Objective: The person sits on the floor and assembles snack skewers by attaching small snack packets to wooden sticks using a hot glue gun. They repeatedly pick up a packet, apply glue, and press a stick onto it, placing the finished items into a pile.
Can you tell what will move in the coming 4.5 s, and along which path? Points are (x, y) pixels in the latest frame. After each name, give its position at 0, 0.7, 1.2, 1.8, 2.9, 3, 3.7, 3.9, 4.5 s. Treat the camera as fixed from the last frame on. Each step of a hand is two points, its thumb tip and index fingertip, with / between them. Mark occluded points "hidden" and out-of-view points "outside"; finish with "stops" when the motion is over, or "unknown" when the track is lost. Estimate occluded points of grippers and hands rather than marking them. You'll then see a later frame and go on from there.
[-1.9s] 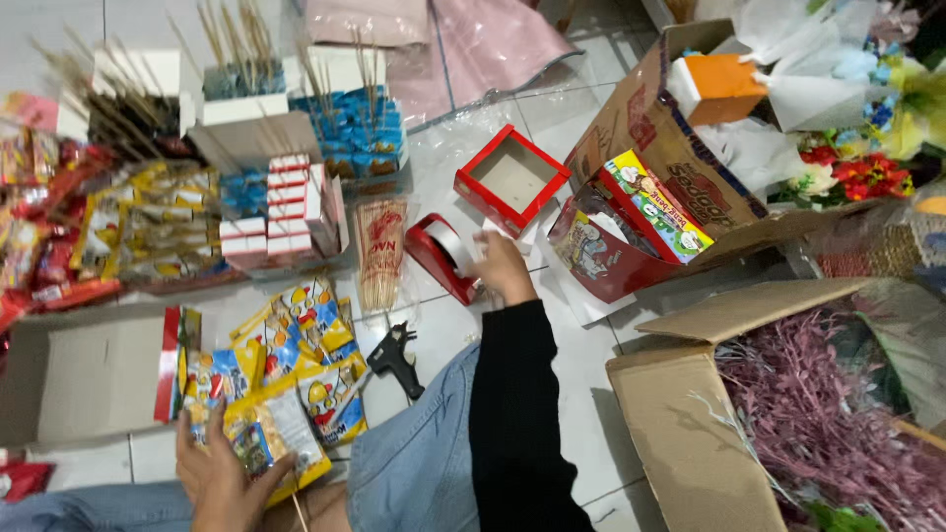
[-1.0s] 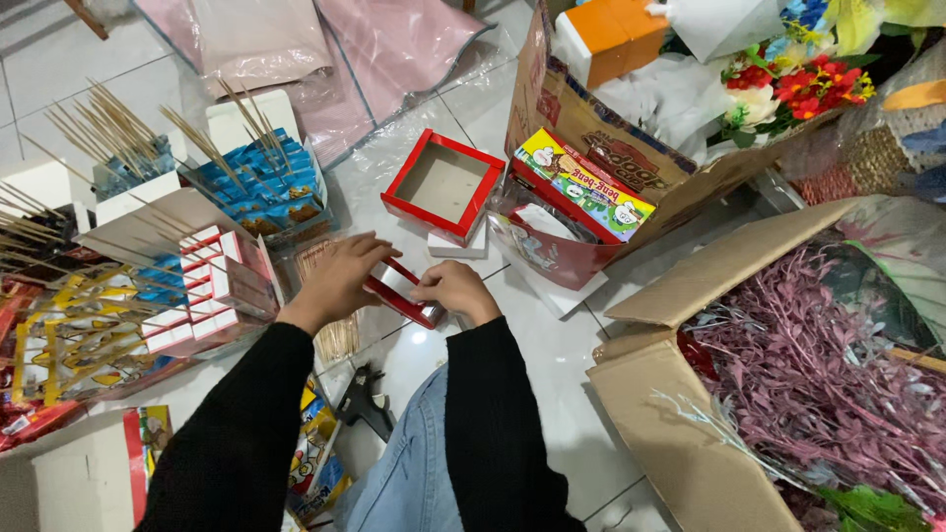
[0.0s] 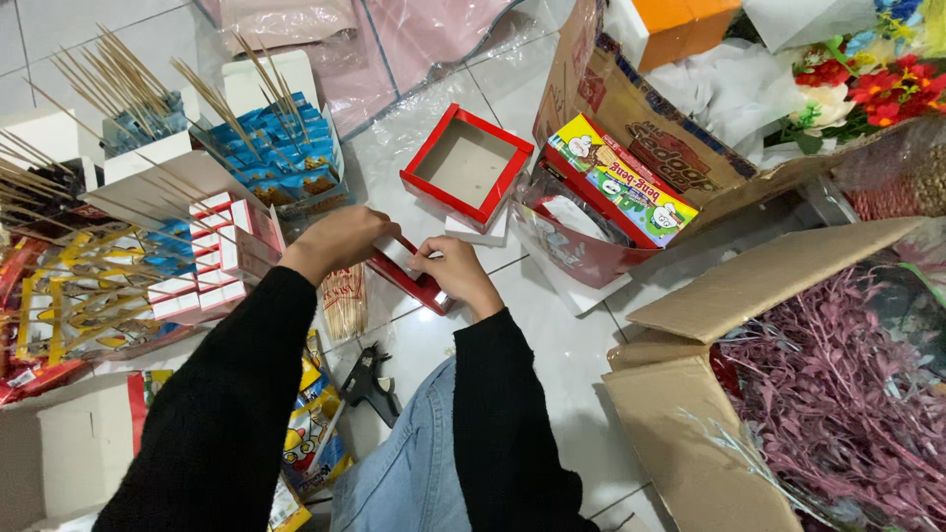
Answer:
left hand: (368, 246)/(387, 243) (381, 261)/(407, 231) (406, 283)/(408, 257) (424, 299)/(438, 270) (236, 375)/(275, 373) (198, 431)/(254, 421) outside outside outside
right hand: (409, 269)/(409, 268) (414, 267)/(417, 267) (427, 276)/(440, 283) (461, 305)/(468, 311) (477, 289)/(479, 314) (486, 300)/(494, 320) (311, 390)/(326, 395) (226, 446)/(242, 448) outside/(121, 523)

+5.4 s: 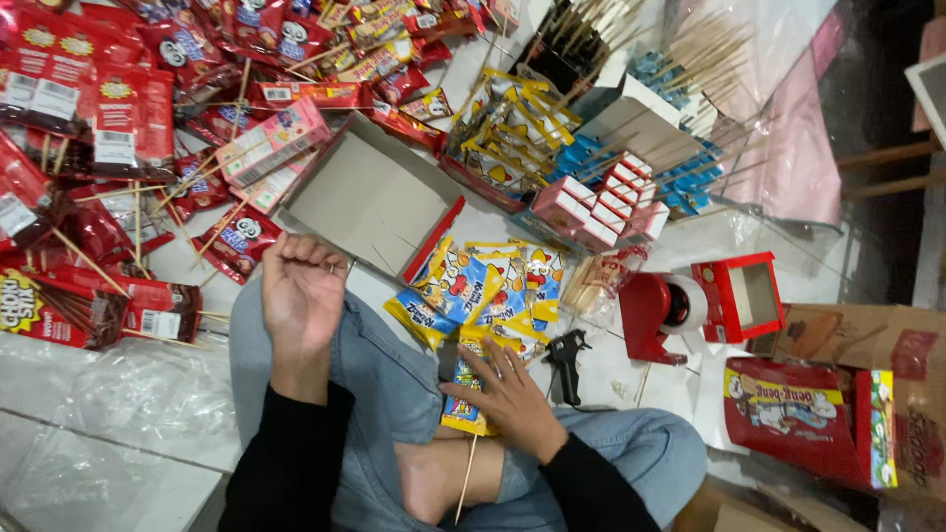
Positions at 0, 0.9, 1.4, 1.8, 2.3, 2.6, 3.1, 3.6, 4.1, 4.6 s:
yellow and blue snack packet with a stick: (473, 384) (444, 204) (361, 193) stops
yellow and blue snack packet: (457, 285) (457, 285) (454, 284) (478, 307) (490, 337) (488, 344) (496, 322) (497, 320) (467, 329) (480, 322)
left hand: (282, 233)/(288, 254) (286, 231)/(299, 229) (284, 227)/(294, 248) (505, 322)/(487, 250) (512, 319)/(499, 317) (519, 347)/(508, 302) (503, 333)/(501, 272) (485, 324)/(489, 286) (452, 321)/(459, 300) (456, 298)/(465, 300)
right hand: (495, 413)/(446, 385) (464, 217)/(462, 196) (446, 323)/(479, 243) (503, 326)/(496, 289) (504, 361)/(521, 330) (512, 360)/(519, 341) (529, 349)/(548, 335) (537, 358)/(556, 339) (524, 349)/(519, 341) (545, 332)/(535, 318)

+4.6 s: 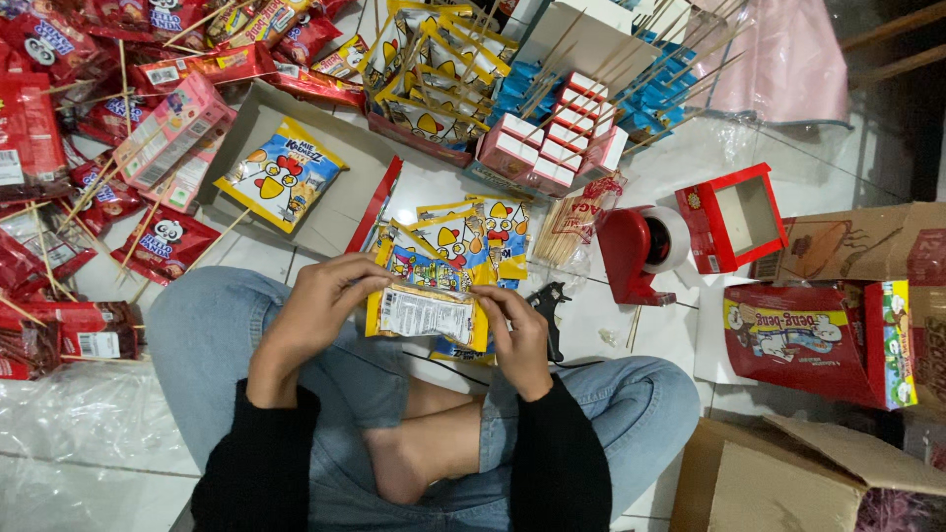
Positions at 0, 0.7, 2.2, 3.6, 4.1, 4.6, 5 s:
yellow and blue snack packet: (430, 296) (447, 288) (545, 295) (436, 240) (441, 241) (444, 241) (431, 240)
wooden skewer stick: hidden hidden hidden hidden (611, 325) (465, 317) (442, 292)
left hand: (382, 278)/(396, 278) (401, 270)/(395, 256) (405, 254)/(404, 270) (445, 296)/(431, 223) (447, 284)/(411, 214) (453, 292)/(405, 213) (450, 300)/(397, 215)
right hand: (491, 298)/(478, 285) (511, 291)/(530, 251) (575, 286)/(584, 295) (582, 256)/(580, 258) (634, 375)/(630, 378) (484, 388)/(482, 382) (456, 398)/(464, 384)

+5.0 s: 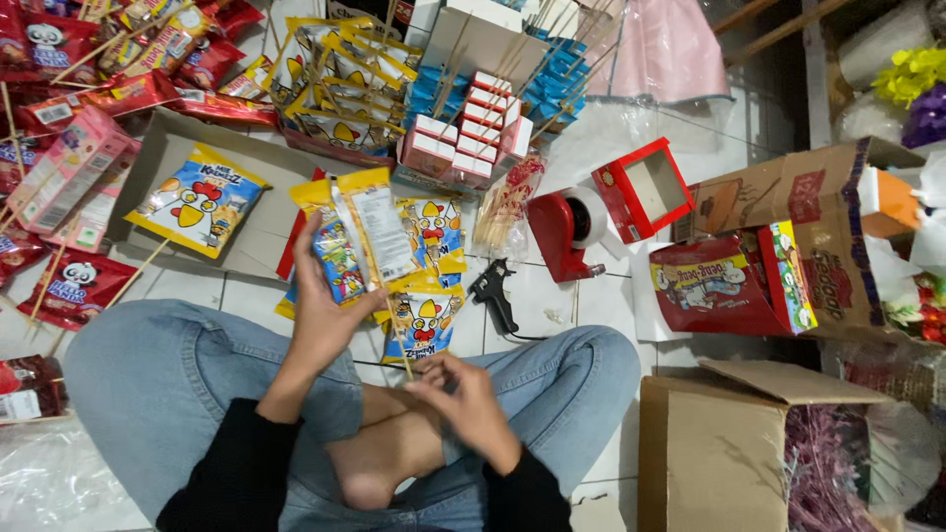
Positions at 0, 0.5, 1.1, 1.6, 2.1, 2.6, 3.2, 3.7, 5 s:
yellow and blue snack packet: (356, 236) (347, 237) (351, 236) (395, 256) (400, 256) (397, 257) (395, 253) (392, 251) (364, 243)
black hot glue gun: (492, 290) (493, 282) (525, 271) (468, 287) (460, 286) (452, 285) (449, 288) (447, 292) (440, 304)
left hand: (386, 294)/(320, 218) (375, 293)/(296, 209) (380, 292)/(312, 209) (391, 313)/(368, 225) (392, 312)/(378, 229) (387, 310)/(377, 229) (387, 311)/(374, 227) (385, 308)/(369, 228) (375, 303)/(344, 222)
right hand: (407, 389)/(415, 375) (507, 310)/(516, 286) (511, 301)/(527, 268) (456, 318)/(469, 347) (452, 321)/(443, 319) (440, 319)/(454, 347) (440, 322)/(453, 348) (445, 323)/(447, 341) (447, 334)/(442, 336)

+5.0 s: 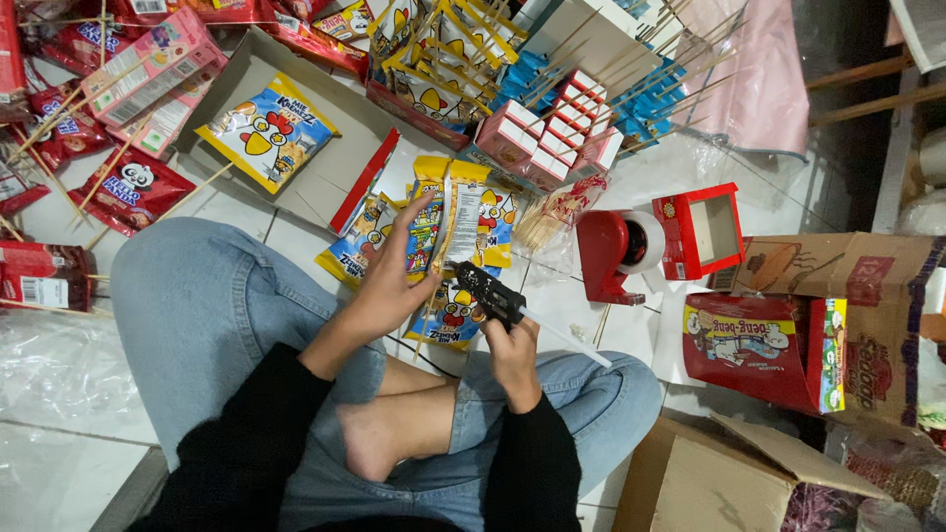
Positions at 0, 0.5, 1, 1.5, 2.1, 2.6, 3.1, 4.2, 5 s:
yellow and blue snack packet: (443, 217) (446, 217) (440, 215) (435, 211) (416, 200) (423, 203) (434, 209) (428, 224) (476, 270)
wooden skewer stick: (438, 269) (436, 267) (436, 265) (432, 261) (418, 245) (425, 252) (435, 258) (423, 279) (436, 361)
black hot glue gun: (489, 294) (488, 293) (485, 297) (480, 301) (551, 292) (545, 303) stops
left hand: (437, 280)/(430, 191) (441, 300)/(430, 191) (436, 289)/(421, 183) (430, 283)/(410, 176) (428, 276)/(382, 164) (430, 278)/(379, 163) (447, 291)/(407, 190) (430, 260)/(407, 208) (466, 302)/(450, 247)
right hand: (487, 326)/(480, 326) (488, 321)/(478, 325) (481, 325)/(472, 324) (483, 333)/(478, 336) (541, 316)/(565, 300) (542, 322)/(576, 304) (439, 325)/(443, 309) (420, 337)/(419, 329) (478, 263)/(546, 238)

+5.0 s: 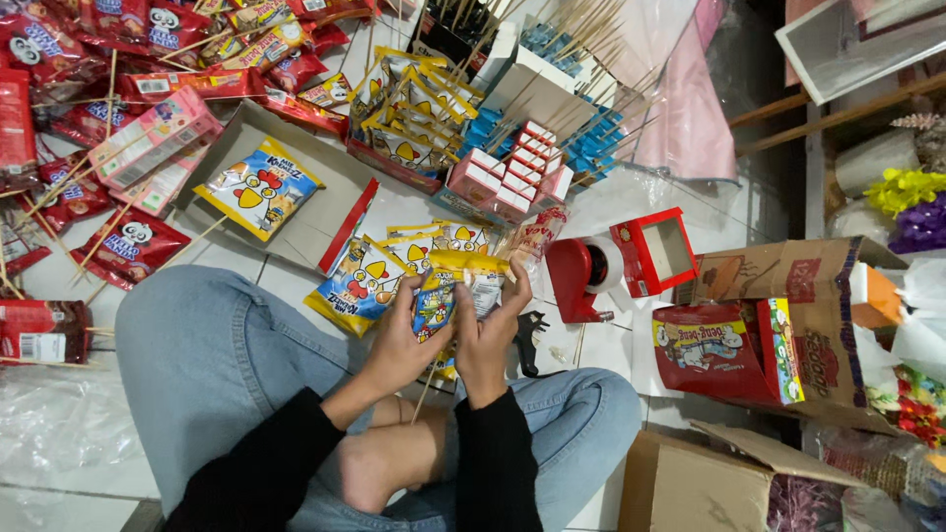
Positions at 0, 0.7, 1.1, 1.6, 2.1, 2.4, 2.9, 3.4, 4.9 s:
yellow and blue snack packet: (458, 293) (444, 295) (447, 292) (432, 288) (455, 307) (459, 305) (444, 298) (416, 279) (446, 289)
left hand: (451, 323)/(433, 276) (448, 331)/(424, 279) (451, 324)/(429, 281) (448, 320)/(405, 270) (445, 337)/(422, 281) (456, 335)/(428, 277) (441, 334)/(415, 281) (435, 325)/(395, 275) (448, 336)/(417, 271)
right hand: (460, 284)/(516, 258) (604, 294)/(602, 285) (624, 319)/(608, 323) (591, 341)/(597, 338) (491, 317)/(487, 288) (474, 305)/(485, 290) (462, 302)/(490, 282) (538, 298)/(547, 289) (601, 348)/(602, 347)

